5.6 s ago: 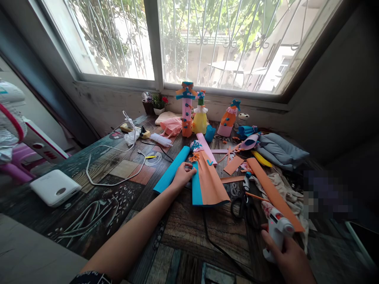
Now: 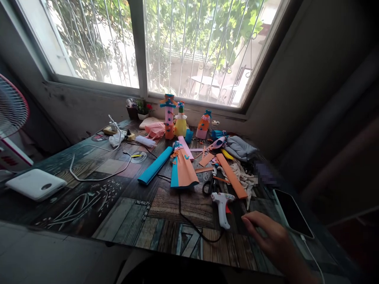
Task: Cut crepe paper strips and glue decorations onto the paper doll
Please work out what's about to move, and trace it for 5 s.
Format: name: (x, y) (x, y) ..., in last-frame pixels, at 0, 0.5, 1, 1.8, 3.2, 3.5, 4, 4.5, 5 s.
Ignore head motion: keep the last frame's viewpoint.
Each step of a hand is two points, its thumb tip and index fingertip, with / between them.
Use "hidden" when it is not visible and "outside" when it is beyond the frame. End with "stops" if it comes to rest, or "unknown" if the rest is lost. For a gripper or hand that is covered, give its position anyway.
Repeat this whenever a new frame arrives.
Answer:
white hot glue gun: (223, 206) (223, 206) (223, 206) (222, 201) (207, 178) (206, 175) (208, 178) stops
right hand: (247, 222)/(243, 223) (249, 224)/(245, 224) (225, 191)/(223, 194) (219, 201)/(226, 209) (209, 182)/(213, 179) (208, 181)/(208, 186) (200, 199)/(195, 191) (199, 197)/(196, 197) (200, 200)/(197, 201)

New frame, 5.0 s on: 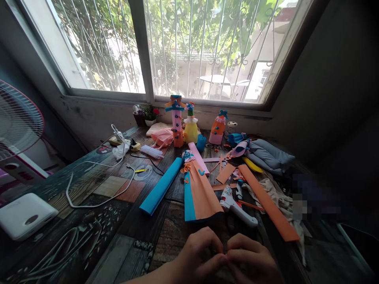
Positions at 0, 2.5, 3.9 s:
left hand: (226, 260)/(220, 260) (215, 255)/(217, 270) unknown
right hand: (228, 259)/(225, 266) (257, 207)/(255, 207) (256, 205)/(255, 205)

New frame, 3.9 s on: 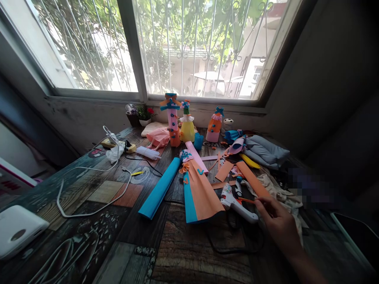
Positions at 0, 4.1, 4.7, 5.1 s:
narrow orange crepe paper strip: hidden hidden (239, 197) (230, 208)
right hand: (256, 202)/(255, 202) (221, 199)/(222, 200) (238, 213)/(233, 207) (234, 212)/(229, 215)

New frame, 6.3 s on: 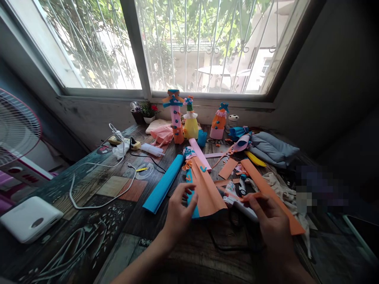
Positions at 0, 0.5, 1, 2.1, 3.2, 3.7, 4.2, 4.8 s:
paper doll with orange and blue skirt: (203, 185) (202, 188) (214, 204) (223, 209) (207, 248) (197, 200) (194, 164) (194, 164)
narrow orange crepe paper strip: (251, 196) (268, 191) hidden hidden hidden hidden hidden hidden
left hand: (196, 195)/(196, 189) (195, 186)/(186, 173) (203, 192)/(191, 176) (208, 204)/(199, 186) (174, 188)/(190, 161) (175, 131)/(179, 116) (188, 139)/(189, 118) (193, 149)/(192, 123)
right hand: (250, 197)/(249, 196) (260, 192)/(261, 182) (238, 206)/(232, 194) (233, 222)/(230, 202) (246, 278)/(214, 232) (256, 216)/(240, 195) (260, 207)/(252, 192) (255, 209)/(250, 192)

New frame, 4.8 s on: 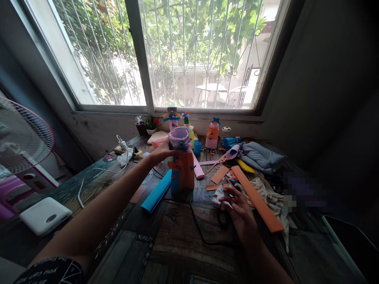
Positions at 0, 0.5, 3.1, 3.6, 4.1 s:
paper doll with orange and blue skirt: (182, 165) (183, 166) (195, 205) (192, 205) (178, 195)
left hand: (183, 154)/(184, 134) (184, 155)/(184, 139) (176, 153)/(185, 156) (173, 152)/(181, 153) (157, 149)/(168, 146)

